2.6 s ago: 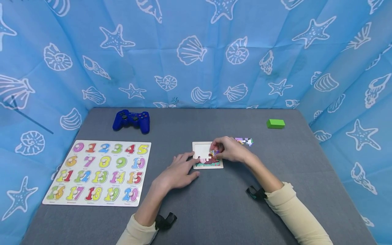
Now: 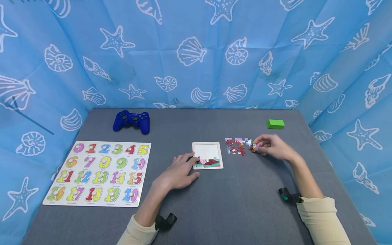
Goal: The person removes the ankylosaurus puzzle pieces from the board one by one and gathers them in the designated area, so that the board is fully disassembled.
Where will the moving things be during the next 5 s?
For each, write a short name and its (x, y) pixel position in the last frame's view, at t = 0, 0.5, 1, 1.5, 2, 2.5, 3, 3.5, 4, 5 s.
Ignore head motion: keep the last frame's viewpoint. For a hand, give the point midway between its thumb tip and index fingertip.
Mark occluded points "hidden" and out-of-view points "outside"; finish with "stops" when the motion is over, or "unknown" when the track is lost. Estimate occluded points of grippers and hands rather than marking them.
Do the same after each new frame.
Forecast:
left hand: (203, 165) (203, 165) (218, 179) (220, 185) (220, 187) unknown
right hand: (258, 148) (254, 150) (244, 147) (213, 155) (204, 160) (204, 161) (202, 161) (201, 156) (204, 155) (209, 155)

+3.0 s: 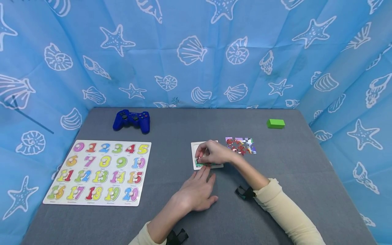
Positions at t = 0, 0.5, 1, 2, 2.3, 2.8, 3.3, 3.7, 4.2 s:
teal and dark red corner jigsaw piece: (198, 163) (199, 159) (199, 160) (202, 159) (201, 159) (200, 159) (199, 156) (207, 150) (226, 151)
right hand: (202, 160) (202, 155) (204, 155) (210, 154) (208, 155) (209, 156) (207, 154) (216, 149) (232, 147)

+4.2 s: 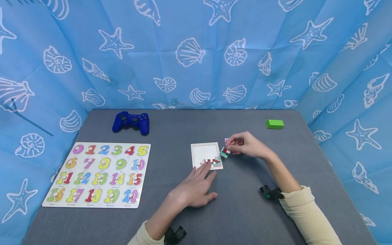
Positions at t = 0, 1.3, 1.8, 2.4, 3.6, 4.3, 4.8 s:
teal and dark red corner jigsaw piece: (225, 152) (234, 164) stops
red and green edge jigsaw piece: (208, 162) (208, 162) (207, 163) (205, 164) (232, 157) (245, 163) (245, 164)
right hand: (231, 148) (228, 155) (209, 160) (209, 163) (236, 155) (248, 161) (243, 161)

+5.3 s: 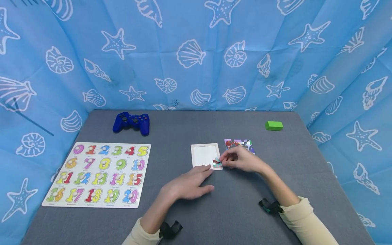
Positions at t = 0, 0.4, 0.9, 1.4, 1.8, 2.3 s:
teal corner jigsaw piece with red tail: (217, 163) (217, 163) (217, 162) (227, 164) (244, 161) hidden
left hand: (218, 178) (207, 168) (201, 165) stops
right hand: (226, 164) (220, 163) (221, 163) (231, 162) (247, 161) unknown

